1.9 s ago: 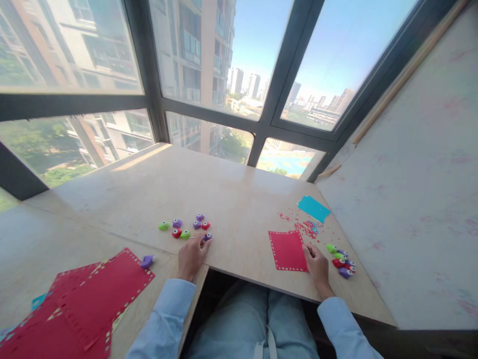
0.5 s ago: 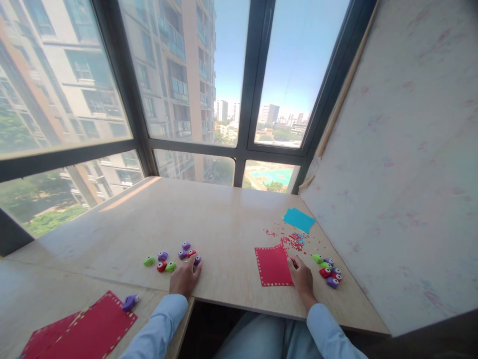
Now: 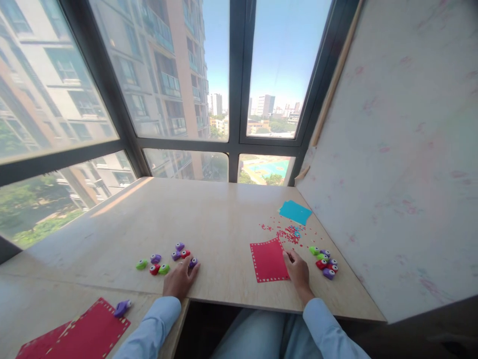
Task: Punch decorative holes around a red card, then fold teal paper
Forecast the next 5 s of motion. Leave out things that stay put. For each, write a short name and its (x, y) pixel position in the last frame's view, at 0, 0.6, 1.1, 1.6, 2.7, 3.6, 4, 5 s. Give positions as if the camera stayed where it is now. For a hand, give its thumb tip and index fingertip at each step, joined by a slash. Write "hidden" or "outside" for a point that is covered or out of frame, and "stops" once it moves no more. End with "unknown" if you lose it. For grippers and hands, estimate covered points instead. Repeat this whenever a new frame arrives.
red card with punched border: (269, 260) (272, 247) (265, 242) (264, 240) stops
purple craft punch: (193, 263) (206, 259) (241, 245) (244, 241) stops
left hand: (196, 264)/(192, 259) (208, 261)/(205, 258) (243, 247)/(242, 245) (246, 245)/(244, 240) stops
right hand: (285, 253)/(282, 254) (289, 244)/(286, 245) (278, 241)/(279, 237) stops

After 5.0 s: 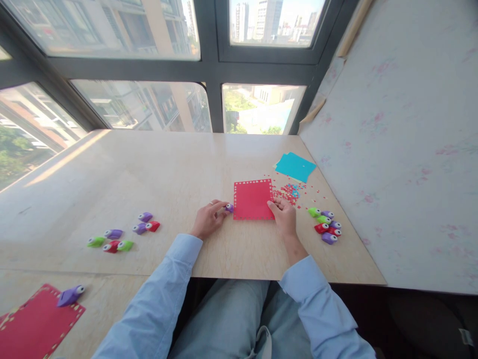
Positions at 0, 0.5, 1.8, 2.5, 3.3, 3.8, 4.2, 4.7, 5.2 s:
left hand: (227, 212)/(229, 206) (228, 211)/(229, 206) (228, 211)/(229, 206) (229, 211)/(230, 206) (229, 213)/(231, 207) (219, 199)/(220, 200) (218, 199)/(220, 203) (214, 200)/(216, 206) (216, 212)/(218, 217)

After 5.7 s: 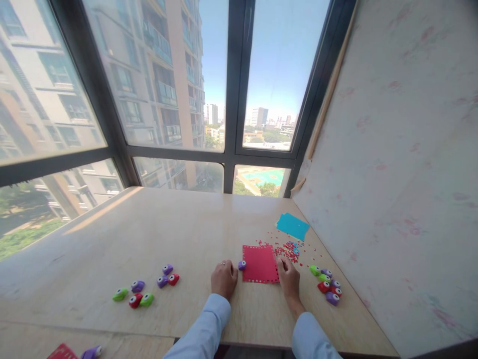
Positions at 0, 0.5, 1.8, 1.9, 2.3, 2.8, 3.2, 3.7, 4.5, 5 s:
left hand: (232, 267)/(232, 271) (232, 269)/(231, 271) (232, 268)/(232, 271) (233, 268)/(232, 271) (233, 268)/(232, 271) (238, 263)/(235, 265) (236, 262)/(234, 269) (234, 257)/(232, 266) (245, 264)/(241, 261) (245, 266)/(243, 267)

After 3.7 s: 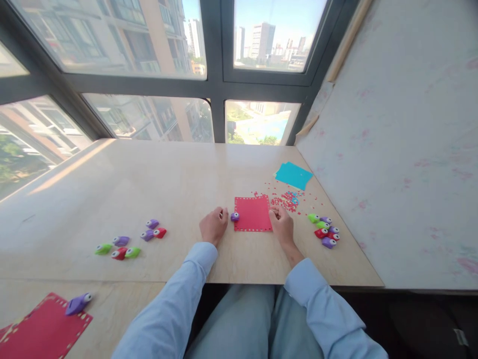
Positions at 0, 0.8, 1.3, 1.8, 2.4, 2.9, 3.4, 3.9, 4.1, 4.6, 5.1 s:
left hand: (225, 210)/(223, 217) (236, 215)/(233, 213) (236, 218)/(235, 218) (230, 214)/(229, 217) (235, 213)/(229, 225) (236, 216)/(232, 225) (240, 217)/(231, 227) stops

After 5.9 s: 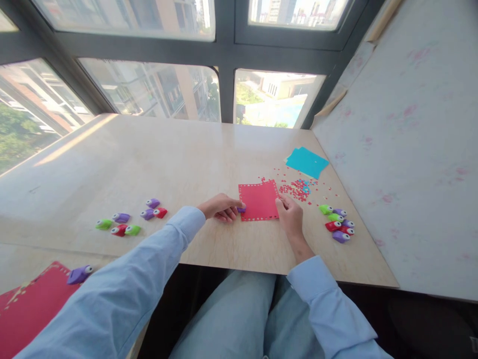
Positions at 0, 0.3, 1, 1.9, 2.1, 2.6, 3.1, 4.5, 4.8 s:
red card with punched border: (259, 200) (258, 200) (259, 200) (263, 197) (265, 197) (269, 196) (269, 196) (267, 207) (270, 207)
purple craft punch: (241, 208) (241, 208) (241, 208) (246, 208) (246, 207) (246, 207) (238, 198) (227, 194) (228, 195)
left hand: (245, 207)/(237, 215) (245, 207)/(234, 210) (246, 207)/(235, 207) (252, 207)/(240, 209) (251, 203)/(237, 208) (246, 215)/(244, 203) (240, 201)/(238, 202) (230, 197)/(226, 198) (230, 198)/(226, 198)
right hand: (278, 200)/(276, 194) (278, 199)/(276, 194) (278, 200)/(277, 194) (282, 199)/(281, 193) (284, 198)/(283, 193) (289, 198)/(287, 196) (289, 198)/(288, 197) (293, 208)/(288, 202) (305, 209)/(293, 200)

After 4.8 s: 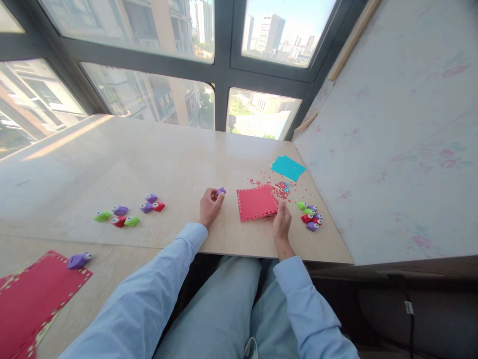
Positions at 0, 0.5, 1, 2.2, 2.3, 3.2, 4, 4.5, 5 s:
red card with punched border: (257, 202) (245, 202) (244, 201) (289, 186) (287, 186) (292, 187) (287, 188) (291, 213) (135, 221)
purple craft punch: (221, 191) (223, 196) (223, 197) (221, 195) (222, 195) (265, 199) (231, 210) (233, 211) hidden
left hand: (223, 194)/(219, 195) (225, 198)/(221, 199) (226, 199)/(222, 199) (224, 198)/(221, 196) (225, 199)/(221, 196) (267, 201)/(263, 198) (231, 213)/(229, 209) (234, 215)/(232, 211) (213, 210)/(220, 212)
right hand: (284, 203)/(275, 197) (264, 206)/(268, 199) (263, 209)/(266, 200) (286, 207)/(289, 210) (284, 207)/(288, 210) (291, 207)/(293, 211) (290, 207)/(287, 212) (285, 217)/(288, 217) (134, 268)/(145, 260)

